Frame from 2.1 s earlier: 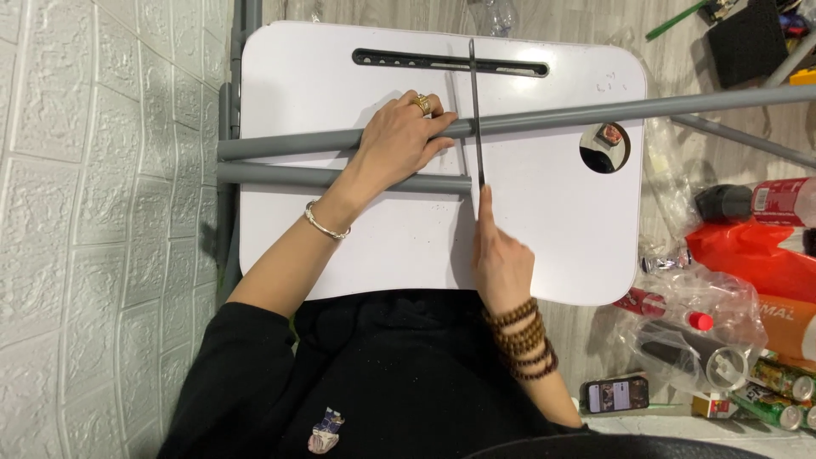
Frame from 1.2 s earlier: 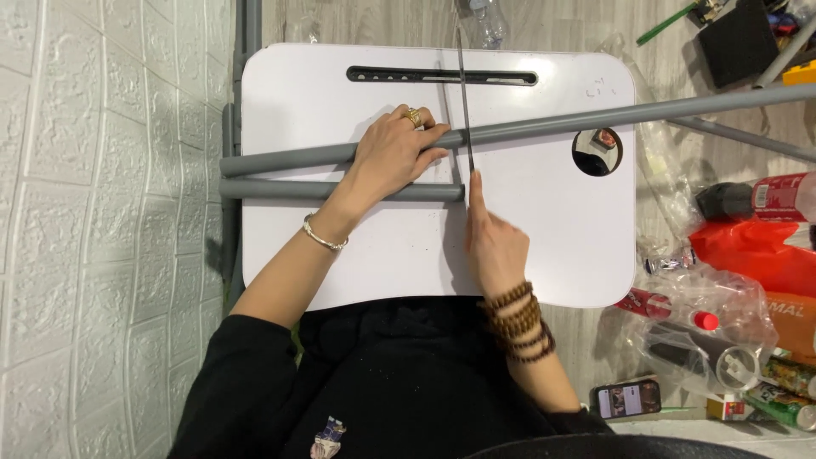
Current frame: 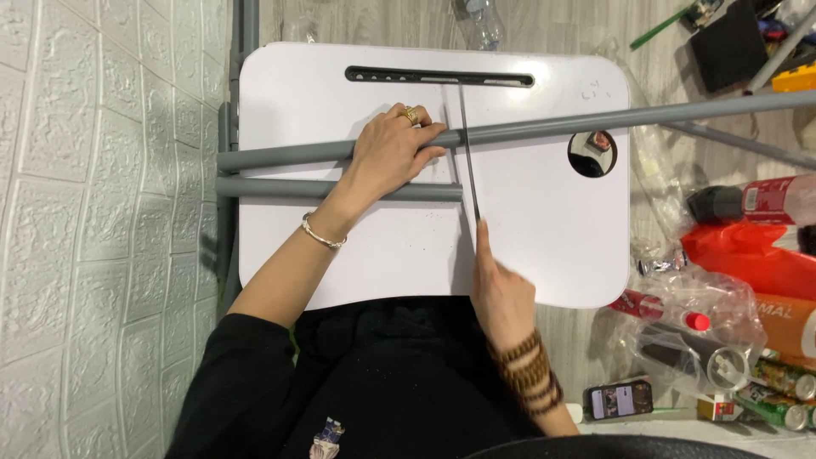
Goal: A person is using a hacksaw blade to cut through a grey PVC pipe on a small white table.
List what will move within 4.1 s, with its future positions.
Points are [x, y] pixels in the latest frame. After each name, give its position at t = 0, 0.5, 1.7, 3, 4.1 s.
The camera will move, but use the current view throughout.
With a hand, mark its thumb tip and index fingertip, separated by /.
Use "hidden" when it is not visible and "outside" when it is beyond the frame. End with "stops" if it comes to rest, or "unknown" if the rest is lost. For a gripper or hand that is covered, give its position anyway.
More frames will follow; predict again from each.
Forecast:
hacksaw blade: [472, 177] [464, 112] [477, 194] stops
long grey PVC pipe: [530, 128] [532, 129] [509, 133] [525, 130] [537, 132]
right hand: [484, 264]/[484, 217] [476, 197]/[477, 154] [530, 316]/[517, 323] [530, 333]/[532, 325] [523, 313]/[528, 296]

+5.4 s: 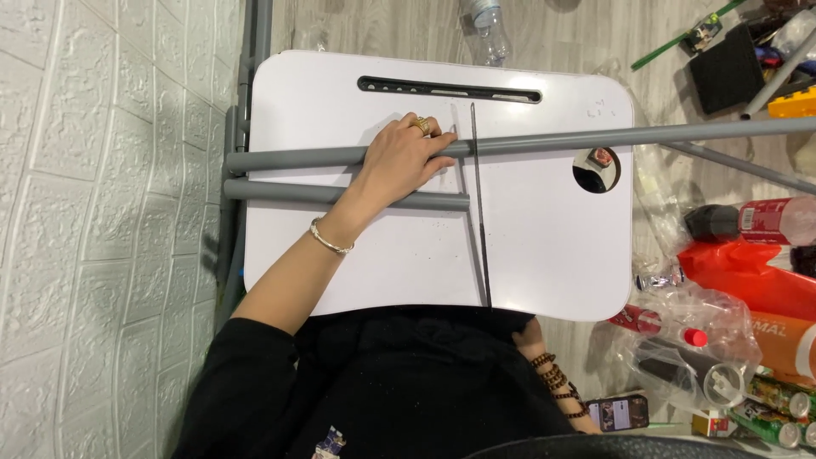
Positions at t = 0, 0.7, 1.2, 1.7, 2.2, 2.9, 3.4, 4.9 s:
hacksaw blade: [482, 204] [482, 204] [482, 204] [482, 204] [482, 204] [484, 203] [486, 206] [479, 185]
right hand: [517, 331]/[521, 314] [515, 349]/[509, 348] [524, 331]/[521, 322] [504, 361]/[507, 347] [469, 274]/[494, 253] [487, 256]/[488, 252] [494, 262]/[489, 244] [481, 236]/[478, 244]

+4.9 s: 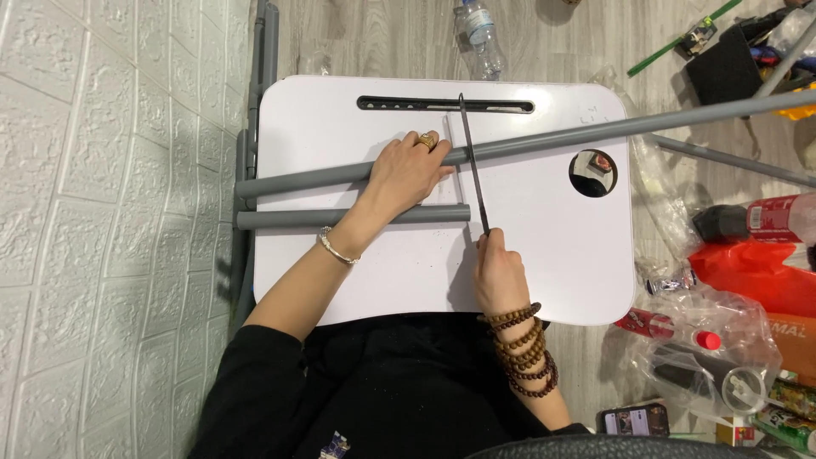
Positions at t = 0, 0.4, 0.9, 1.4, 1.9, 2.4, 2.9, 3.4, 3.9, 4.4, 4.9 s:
hacksaw blade: [478, 193] [482, 205] [480, 205] [478, 200] [477, 191] [476, 184] [472, 172] [473, 174] [480, 207] [477, 196] [471, 165]
right hand: [482, 242]/[479, 251] [485, 252]/[483, 264] [485, 254]/[483, 267] [481, 249]/[480, 263] [480, 240]/[481, 256] [481, 236]/[479, 252] [476, 219]/[476, 234] [477, 225]/[478, 238] [481, 261]/[485, 271] [481, 254]/[485, 265] [477, 224]/[478, 238]

